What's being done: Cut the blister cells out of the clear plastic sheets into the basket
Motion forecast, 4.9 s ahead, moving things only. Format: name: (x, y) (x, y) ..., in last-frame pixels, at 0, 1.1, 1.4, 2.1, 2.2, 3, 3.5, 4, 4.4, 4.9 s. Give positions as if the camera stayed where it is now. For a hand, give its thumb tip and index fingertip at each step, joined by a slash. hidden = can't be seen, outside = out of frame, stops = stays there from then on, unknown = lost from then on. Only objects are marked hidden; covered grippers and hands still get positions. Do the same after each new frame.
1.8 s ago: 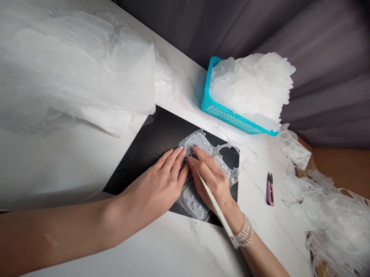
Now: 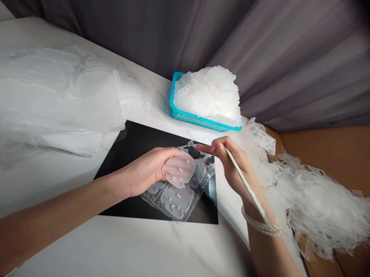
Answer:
craft knife with white wrapped handle: (245, 182) (219, 162) (219, 205) (204, 215) (210, 216) (274, 194) (310, 150) (258, 95) (262, 125) (214, 160)
clear plastic blister sheet: (180, 185) (180, 185) (180, 185) (180, 185) (180, 185) (180, 185) (180, 185) (184, 181) (182, 179) (175, 178)
clear plastic blister cell: (178, 168) (170, 154) (171, 157) (170, 162) (173, 161) (184, 163) (262, 126) (234, 105) hidden hidden
left hand: (187, 149)/(193, 160) (168, 138)/(177, 140) (170, 140)/(181, 142) (170, 144)/(181, 145) (171, 141)/(181, 143) (187, 156)/(193, 155) (174, 140)/(175, 136) (164, 156)/(172, 145) (161, 156)/(168, 144) (142, 163)/(155, 146)
right hand: (215, 143)/(210, 153) (205, 140)/(217, 149) (183, 186)/(203, 200) (176, 185)/(178, 205) (182, 177)/(192, 202) (206, 153)/(227, 164) (279, 122)/(291, 139) (250, 85)/(251, 84) (250, 118)/(255, 127) (207, 146)/(219, 150)

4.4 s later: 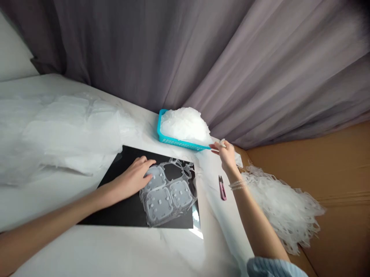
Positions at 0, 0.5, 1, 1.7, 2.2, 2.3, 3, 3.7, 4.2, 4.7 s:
craft knife with white wrapped handle: (223, 145) (192, 174) (224, 169) (203, 199) (201, 204) (202, 210) (185, 239) (179, 236) (236, 187) (226, 202)
clear plastic blister sheet: (168, 191) (161, 190) (159, 184) (159, 186) (159, 185) (159, 185) (159, 184) (159, 183) (161, 188) (165, 186)
clear plastic blister cell: (180, 193) (180, 193) (180, 193) (180, 193) (180, 193) (180, 193) (174, 185) (174, 184) (209, 182) (174, 203)
left hand: (151, 173)/(156, 164) (135, 179)/(145, 165) (163, 226)/(173, 203) (167, 228)/(168, 200) (166, 229)/(168, 200) (166, 229)/(168, 200) (165, 231)/(166, 202) (164, 233)/(167, 198) (170, 225)/(171, 200) (183, 194)/(184, 201)
right hand: (214, 141)/(219, 147) (187, 163)/(195, 166) (217, 165)/(220, 168) (177, 196)/(170, 196) (176, 199)/(170, 198) (178, 201)/(171, 201) (172, 208)/(163, 194) (171, 207)/(163, 193) (227, 179)/(223, 177) (201, 184)/(199, 195)

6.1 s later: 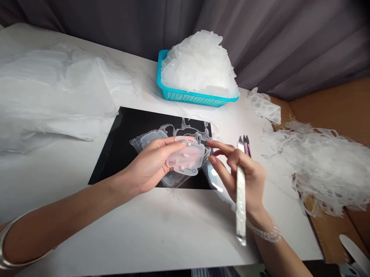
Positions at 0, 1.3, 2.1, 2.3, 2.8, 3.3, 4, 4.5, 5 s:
craft knife with white wrapped handle: (240, 192) (275, 207) (267, 201) (257, 189) (280, 214) (306, 223) (263, 187) (313, 17) (260, 60)
clear plastic blister cell: (186, 155) (209, 148) (186, 148) (187, 149) (195, 162) (202, 168) (194, 147) (253, 13) hidden
left hand: (187, 142)/(196, 140) (194, 152)/(195, 143) (186, 137)/(193, 127) (186, 137)/(196, 126) (195, 147)/(211, 143) (198, 150)/(215, 146) (185, 131)/(197, 120) (161, 118)/(168, 111) (159, 128)/(162, 123)
right hand: (211, 161)/(236, 176) (224, 154)/(246, 176) (231, 159)/(243, 175) (223, 151)/(238, 165) (215, 159)/(245, 175) (225, 158)/(254, 176) (212, 153)/(236, 164) (274, 4)/(274, 20) (244, 60)/(244, 63)

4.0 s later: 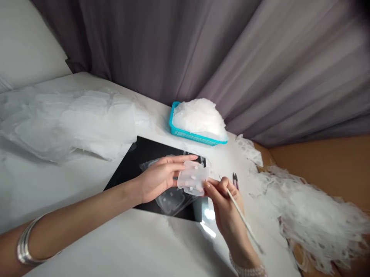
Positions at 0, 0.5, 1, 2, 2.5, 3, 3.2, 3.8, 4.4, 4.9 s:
craft knife with white wrapped handle: (243, 218) (262, 110) (239, 122) (212, 197) (202, 173) (215, 106) (200, 161) (215, 178) (206, 185) (209, 203)
clear plastic blister sheet: (173, 189) (173, 182) (175, 181) (170, 173) (173, 158) (154, 138) (161, 170) (163, 170) (159, 169) (159, 169)
clear plastic blister cell: (193, 178) (232, 100) hidden hidden hidden hidden hidden hidden hidden hidden
clear plastic blister cell: (171, 199) (171, 199) (171, 199) (171, 199) (179, 183) (184, 171) stops
left hand: (188, 164)/(197, 157) (170, 151)/(175, 146) (165, 158)/(167, 154) (167, 160)/(166, 155) unknown
right hand: (206, 184)/(224, 196) (242, 100)/(243, 106) (229, 120)/(229, 121) (203, 181)/(213, 191) (181, 164)/(176, 166) (186, 114)/(208, 113) (193, 163)/(202, 161) (195, 171)/(189, 170) (187, 180)/(182, 180) (189, 187)/(182, 184)

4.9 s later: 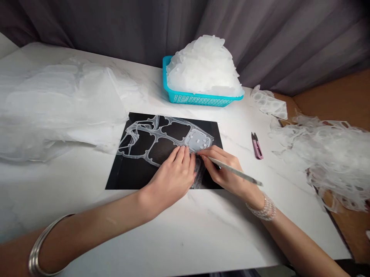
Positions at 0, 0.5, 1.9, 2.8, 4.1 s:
craft knife with white wrapped handle: (231, 170) (210, 183) (259, 178) (230, 162) (325, 187)
clear plastic blister sheet: (165, 145) (167, 142) (178, 141) (178, 142) (185, 138)
clear plastic blister cell: (198, 141) (197, 140) (194, 165) (202, 169) (218, 168)
left hand: (194, 171)/(193, 153) (193, 172)/(190, 155) (210, 148)/(213, 147) (215, 163)/(214, 172) unknown
right hand: (204, 157)/(196, 156) (198, 160)/(187, 152) (212, 155)/(235, 156) (219, 145)/(234, 152) (241, 162)/(276, 174)

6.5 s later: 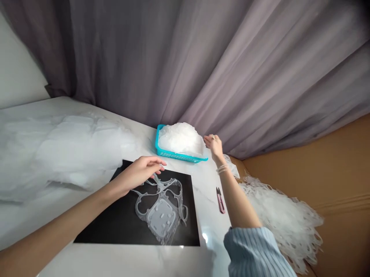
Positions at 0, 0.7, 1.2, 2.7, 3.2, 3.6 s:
craft knife with white wrapped handle: (212, 138) (188, 187) (193, 217) (248, 183) (202, 198) (205, 204)
clear plastic blister sheet: (162, 204) (153, 201) (158, 200) (194, 181) (176, 201) (166, 201)
left hand: (162, 162)/(167, 165) (161, 179)/(158, 182) (166, 168)/(160, 174) (192, 171)/(193, 175) (164, 191)/(164, 193) (150, 217)/(154, 204)
right hand: (206, 130)/(205, 131) (187, 181)/(190, 180) (176, 206)/(191, 211) (215, 174)/(227, 178) (191, 194)/(201, 196) (185, 187)/(175, 186)

